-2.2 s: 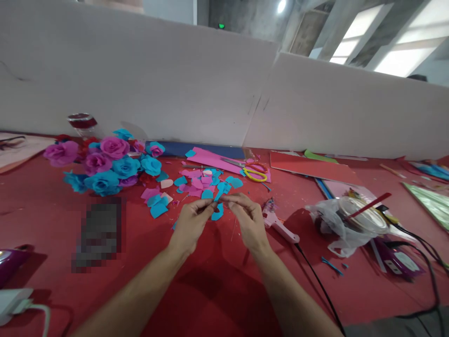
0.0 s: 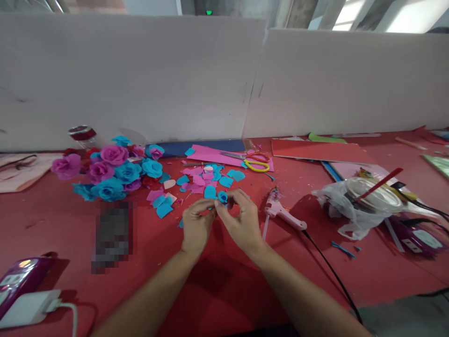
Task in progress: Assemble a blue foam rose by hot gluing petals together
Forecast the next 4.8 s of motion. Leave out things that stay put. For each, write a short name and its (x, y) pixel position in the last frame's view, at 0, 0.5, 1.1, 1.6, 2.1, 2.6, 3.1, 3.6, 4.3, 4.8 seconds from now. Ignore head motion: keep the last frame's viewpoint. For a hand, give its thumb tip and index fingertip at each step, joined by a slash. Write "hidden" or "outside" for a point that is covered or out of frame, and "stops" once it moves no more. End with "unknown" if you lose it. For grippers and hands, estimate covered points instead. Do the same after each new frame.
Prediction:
blue rose bud on a thin stem: (222, 198) (199, 187) (208, 201) (208, 192) (212, 193) (213, 189) (229, 171) (245, 165) (220, 179) (218, 183)
left hand: (219, 208)/(223, 204) (213, 198)/(208, 201) (216, 204)/(217, 199) (215, 201)/(220, 198) (219, 203)/(221, 199) (215, 197)/(222, 197) (161, 189)/(164, 188) (210, 204)/(210, 198) (217, 203)/(215, 200) (212, 205)/(212, 203)
right hand: (219, 202)/(220, 205) (216, 202)/(211, 201) (218, 203)/(214, 203) (215, 208)/(212, 210) (218, 205)/(214, 204) (215, 203)/(214, 202) (225, 195)/(226, 192) (240, 185)/(241, 185) (224, 195)/(222, 195) (218, 203)/(219, 200)

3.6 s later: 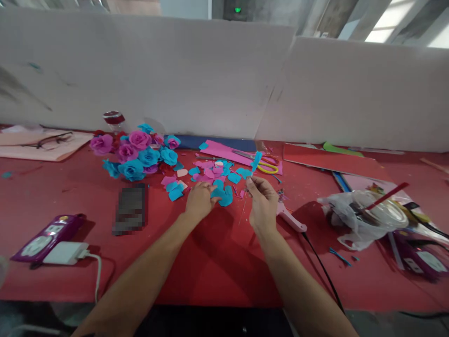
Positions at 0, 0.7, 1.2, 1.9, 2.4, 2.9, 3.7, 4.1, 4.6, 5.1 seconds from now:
blue rose bud on a thin stem: (257, 161) (231, 172) (228, 175) (226, 178) (229, 178) (227, 190) (216, 223) (215, 227) stops
pink hot glue gun: (288, 216) (288, 216) (288, 216) (288, 216) (288, 216) (288, 216) (278, 210) (253, 212) (251, 209) (253, 205)
blue foam petal: hidden hidden hidden (212, 187) (211, 193) (203, 196) stops
left hand: (218, 195)/(218, 189) (226, 193)/(224, 191) (221, 194)/(220, 193) (213, 193)/(212, 194) (207, 191)/(207, 193) (225, 194)/(225, 197) (213, 215)/(225, 209) stops
right hand: (249, 179)/(250, 179) (233, 186)/(231, 187) (226, 193)/(228, 191) (227, 196)/(228, 194) (230, 197)/(230, 196) (225, 201)/(220, 201) (276, 218)/(276, 211) (253, 218)/(255, 229) (251, 215)/(257, 226) (253, 211)/(259, 223)

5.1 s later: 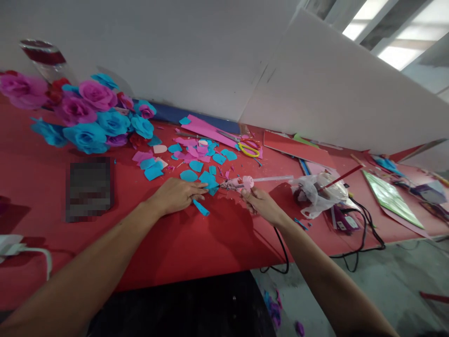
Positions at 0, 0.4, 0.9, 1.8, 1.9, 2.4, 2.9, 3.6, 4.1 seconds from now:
blue rose bud on a thin stem: (201, 208) (201, 208) (191, 198) (179, 144) (175, 135) (189, 140) (212, 148) (216, 157) (218, 159)
pink hot glue gun: (242, 184) (247, 183) (262, 187) stops
blue foam petal: (209, 182) (209, 182) (209, 182) (212, 154) (225, 136) (221, 156) (221, 161) stops
left hand: (201, 196)/(209, 192) (200, 195)/(210, 193) (192, 189)/(200, 188) (176, 161)/(179, 160) (176, 154)/(177, 155) (194, 157)/(193, 157) (211, 166)/(208, 168) (213, 170)/(211, 172) (214, 170)/(212, 171)
right hand: (242, 190)/(245, 201) (246, 188)/(246, 193) (233, 180)/(226, 179) (215, 151)/(211, 150) (228, 128)/(227, 127) (229, 153)/(228, 151) (230, 153)/(227, 155) (228, 155)/(225, 158) (228, 156)/(225, 158)

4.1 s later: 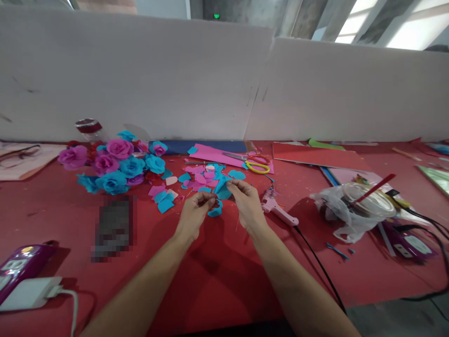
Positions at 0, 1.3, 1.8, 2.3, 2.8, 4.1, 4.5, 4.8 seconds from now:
blue rose bud on a thin stem: (220, 186) (215, 181) (212, 179) (219, 182) (219, 185) (220, 185) (216, 189) (217, 189)
left hand: (217, 199)/(216, 199) (213, 196)/(213, 197) (214, 196)/(212, 197) (216, 197)/(216, 197) (214, 197)/(217, 196) (211, 194)/(213, 190) (213, 198)/(211, 198) (212, 196)/(214, 198)
right hand: (228, 183)/(226, 185) (231, 186)/(229, 184) (232, 185)/(229, 183) (230, 186)/(228, 185) (229, 186)/(227, 184) (225, 187)/(228, 180) (220, 192)/(222, 179) (221, 192)/(223, 178)

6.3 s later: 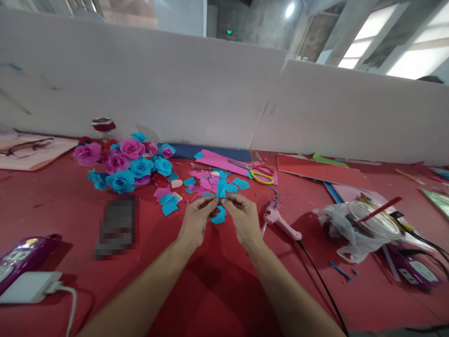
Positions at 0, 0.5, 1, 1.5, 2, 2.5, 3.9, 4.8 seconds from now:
blue rose bud on a thin stem: (221, 188) (221, 188) (221, 193) (218, 197) (223, 192) (224, 192) (219, 199) (204, 193)
blue foam petal: (222, 189) (222, 189) (222, 193) (218, 197) (224, 192) (225, 192) (219, 199) (204, 193)
right hand: (223, 201)/(221, 199) (224, 201)/(221, 199) (218, 203)/(219, 202) (222, 203)/(216, 201) (223, 199)/(220, 198) (223, 199)/(220, 198) (223, 201)/(218, 203) (217, 205)/(211, 205)

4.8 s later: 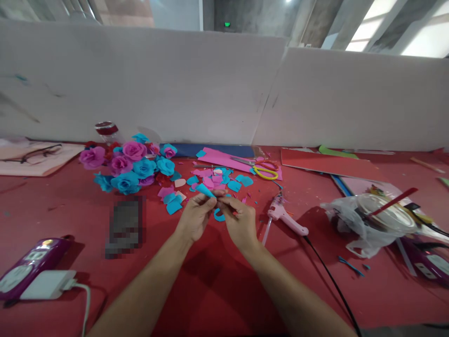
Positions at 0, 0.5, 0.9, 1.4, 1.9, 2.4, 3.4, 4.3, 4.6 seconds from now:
blue rose bud on a thin stem: (206, 191) (208, 194) (217, 199) (215, 199) (216, 200) (218, 200) (207, 183) (194, 184) hidden
blue foam petal: (206, 191) (208, 194) (217, 199) (215, 199) (216, 200) (218, 200) (207, 183) (194, 184) hidden
left hand: (219, 199)/(220, 197) (220, 202)/(219, 200) (222, 205)/(226, 200) (212, 197)/(215, 196) (213, 199)/(217, 197) (213, 200)/(217, 195) (216, 196)/(214, 196) (203, 190)/(202, 194) unknown
right hand: (220, 203)/(213, 203) (218, 205)/(211, 205) (219, 205)/(212, 206) (225, 201)/(223, 209) (226, 205)/(223, 209) (226, 205)/(223, 210) (222, 203)/(217, 202) (235, 201)/(229, 200) (243, 193)/(238, 192)

